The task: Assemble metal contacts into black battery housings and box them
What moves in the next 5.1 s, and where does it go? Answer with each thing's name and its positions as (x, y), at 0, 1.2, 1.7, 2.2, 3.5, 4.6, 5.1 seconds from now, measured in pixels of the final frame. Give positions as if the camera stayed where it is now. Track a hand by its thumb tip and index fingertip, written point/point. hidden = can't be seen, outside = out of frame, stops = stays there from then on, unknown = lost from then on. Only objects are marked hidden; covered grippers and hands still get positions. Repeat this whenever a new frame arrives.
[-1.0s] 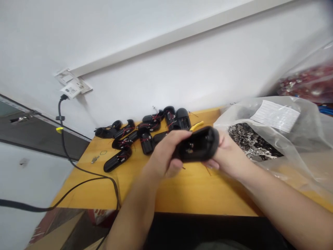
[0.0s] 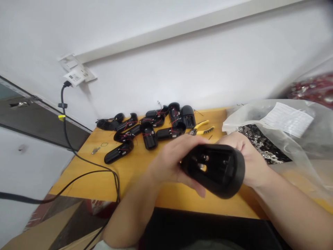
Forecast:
black battery housing with red wires: (213, 169) (185, 129) (188, 133) (189, 138) (186, 150) (190, 156) (201, 159)
left hand: (210, 194)/(210, 145) (191, 154)/(183, 120) (182, 144)/(192, 126) (185, 159)/(197, 129) (193, 176)/(195, 138) (195, 175)/(204, 143) (202, 178)/(209, 142)
right hand: (209, 162)/(227, 182) (202, 138)/(210, 156) (201, 139)/(196, 136) (203, 144)/(203, 144) (207, 149)/(210, 151) (206, 152)/(207, 152) (199, 154)/(214, 151)

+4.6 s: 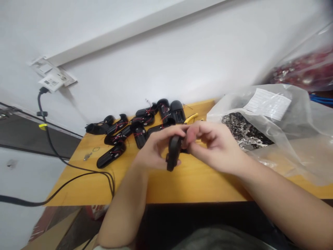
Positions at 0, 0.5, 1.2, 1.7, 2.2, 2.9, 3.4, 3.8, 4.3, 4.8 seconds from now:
black battery housing with red wires: (174, 151) (185, 153) (186, 151) (181, 155) (179, 154) (187, 161) (187, 158) (189, 159) (189, 159) (188, 163)
left hand: (182, 169)/(186, 137) (188, 171)/(190, 136) (185, 170)/(187, 137) (187, 172)/(188, 137) (183, 185)/(192, 142) (187, 177)/(190, 143) (186, 175)/(192, 143) (187, 181)/(193, 145) (188, 182)/(194, 145) (187, 179)/(195, 148)
right hand: (190, 146)/(189, 146) (182, 148)/(196, 144) (180, 156)/(189, 146) (183, 146)/(192, 156) (187, 153)/(202, 158) (191, 158)/(194, 163) (194, 154)/(203, 164) (195, 155)/(206, 164) (193, 159)/(207, 167) (191, 158)/(205, 169)

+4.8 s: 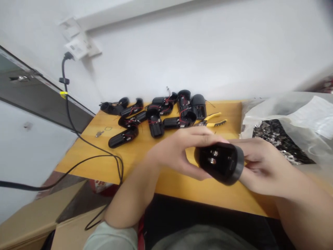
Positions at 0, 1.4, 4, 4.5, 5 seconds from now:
black battery housing with red wires: (219, 162) (211, 144) hidden hidden hidden
black battery housing with red wires: (178, 122) (178, 122) (178, 122) (186, 118) (186, 120)
left hand: (214, 179)/(235, 148) (219, 177)/(222, 130) (185, 125)/(189, 121) (180, 127)/(186, 121) (183, 127)/(185, 120)
right hand: (223, 158)/(239, 173) (215, 136)/(206, 131) unknown

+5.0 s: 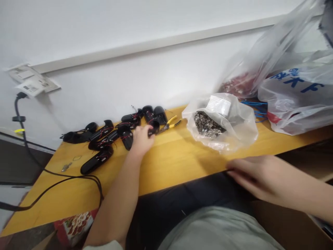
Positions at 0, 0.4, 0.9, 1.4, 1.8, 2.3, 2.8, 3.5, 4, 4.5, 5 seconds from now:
black battery housing with red wires: (152, 128) (148, 117) (145, 111) (158, 110) (155, 116) (155, 121) (160, 127) (161, 126) (155, 125) (157, 126) (158, 127)
left hand: (152, 135)/(152, 129) (150, 126)/(152, 127) (140, 117)/(146, 119) unknown
right hand: (233, 174)/(233, 175) (162, 142)/(163, 143) (155, 140)/(157, 137) (169, 126)/(169, 134) (163, 130)/(159, 127) (160, 131)/(164, 137) (163, 135)/(174, 140) (163, 135)/(173, 140) (170, 135)/(175, 139) (167, 133)/(167, 137) (170, 132)/(172, 121)

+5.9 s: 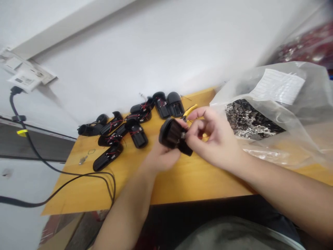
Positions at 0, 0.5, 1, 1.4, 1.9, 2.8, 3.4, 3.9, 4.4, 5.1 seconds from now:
black battery housing with red wires: (175, 136) (175, 137) (169, 142) (170, 142) (179, 144) (188, 142) (194, 145) (192, 145) (190, 150) (183, 155)
left hand: (185, 151)/(189, 129) (184, 152)/(187, 129) (193, 151)/(180, 130) (194, 149)/(183, 129) (183, 155)/(188, 133) (189, 150)/(188, 130) (194, 150)/(193, 133) (197, 153)/(194, 132) (202, 164)/(197, 134) (199, 156)/(190, 132)
right hand: (190, 138)/(190, 122) (188, 137)/(192, 126) (190, 135)/(193, 128) (189, 136)/(191, 133) (188, 141)/(193, 135) (192, 141)/(190, 148) (195, 143)/(202, 149) (196, 139)/(210, 150) (195, 143)/(202, 152) (186, 140)/(191, 126)

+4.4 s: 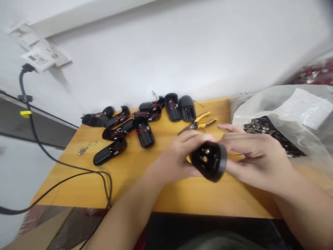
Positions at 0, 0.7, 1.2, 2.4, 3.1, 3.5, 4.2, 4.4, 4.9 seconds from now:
black battery housing with red wires: (208, 160) (200, 165) (204, 166) (223, 168) (217, 167) (221, 167) (218, 173) (219, 174) (214, 173)
left hand: (218, 177)/(218, 145) (216, 169)/(212, 141) (217, 167)/(212, 142) (216, 181)/(216, 148) (220, 194)/(219, 149) (219, 182)/(222, 149) (216, 186)/(222, 155) (217, 191)/(222, 156) (224, 194)/(228, 155)
right hand: (215, 154)/(223, 166) (206, 150)/(210, 134) (206, 152)/(210, 128) (214, 166)/(213, 175) (220, 159)/(221, 163) (222, 164)/(230, 174) (219, 164)/(222, 171) (223, 164)/(223, 171) (215, 165)/(224, 160)

